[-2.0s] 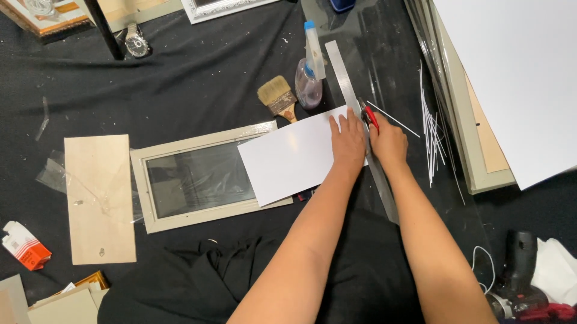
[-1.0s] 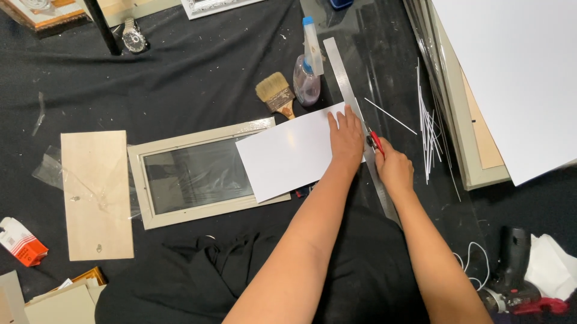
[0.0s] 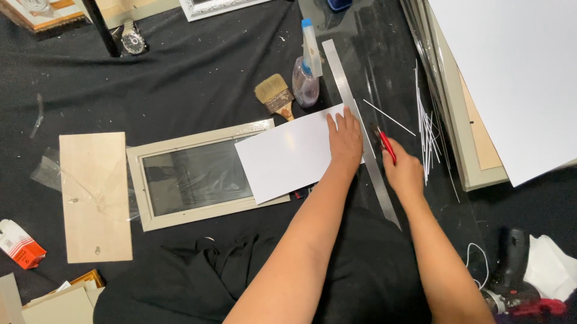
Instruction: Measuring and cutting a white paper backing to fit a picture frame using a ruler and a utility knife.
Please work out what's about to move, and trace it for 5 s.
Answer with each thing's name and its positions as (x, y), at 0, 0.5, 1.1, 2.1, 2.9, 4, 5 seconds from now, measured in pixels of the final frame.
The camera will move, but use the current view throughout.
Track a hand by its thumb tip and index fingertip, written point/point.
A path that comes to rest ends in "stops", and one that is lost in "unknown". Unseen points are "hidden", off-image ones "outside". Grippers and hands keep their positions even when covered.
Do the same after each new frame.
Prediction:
red utility knife: (387, 145) (365, 118) (373, 144) (387, 147) (364, 122) (387, 175) (385, 133)
left hand: (360, 152)/(352, 117) (355, 132)/(350, 117) (353, 134)/(349, 117) (355, 138)/(351, 116) (353, 131)/(349, 117) (353, 138)/(351, 117) (353, 140)/(351, 118)
right hand: (384, 153)/(386, 142) (365, 128)/(366, 117) (376, 156)/(375, 144) (385, 156)/(387, 144) (366, 134)/(367, 123) (390, 186)/(390, 174) (377, 145)/(389, 138)

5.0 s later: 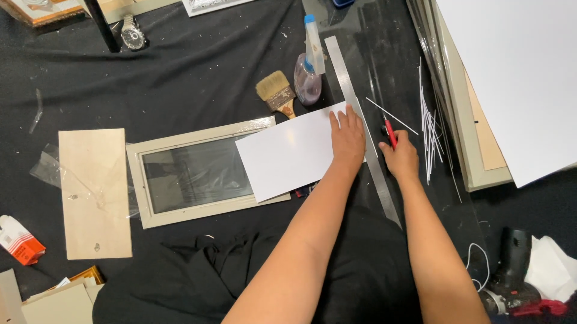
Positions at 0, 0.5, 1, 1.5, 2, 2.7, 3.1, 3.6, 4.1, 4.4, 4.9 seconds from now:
red utility knife: (389, 131) (369, 110) (374, 126) (369, 116) (367, 110) (374, 121) (367, 107) (391, 123) (375, 117) (372, 120) (402, 175)
right hand: (381, 143)/(393, 136) (371, 122)/(374, 113) (375, 137)/(377, 127) (370, 128)/(373, 118) (368, 120)/(371, 111) (374, 132)/(375, 123) (369, 117)/(370, 108) (377, 139)/(395, 129) (376, 126)/(379, 115) (373, 131)/(374, 119) (402, 185)/(402, 173)

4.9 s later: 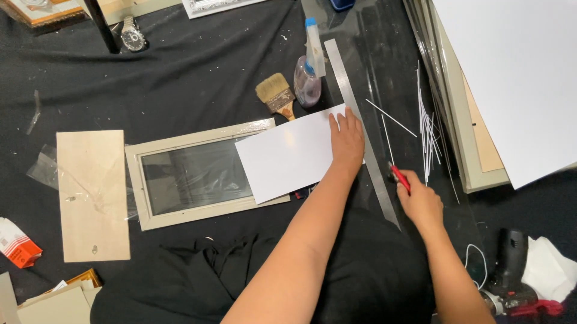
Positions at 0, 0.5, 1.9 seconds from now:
red utility knife: (400, 177) (417, 156) (417, 156)
white paper backing sheet: (299, 154) (299, 154) (357, 174)
long metal ruler: (363, 133) (365, 136) (375, 151)
left hand: (356, 143)/(354, 117) (359, 147)/(355, 119) (349, 263)/(344, 248)
right hand: (400, 187)/(400, 175) (365, 175)/(378, 165) (419, 202)/(419, 196)

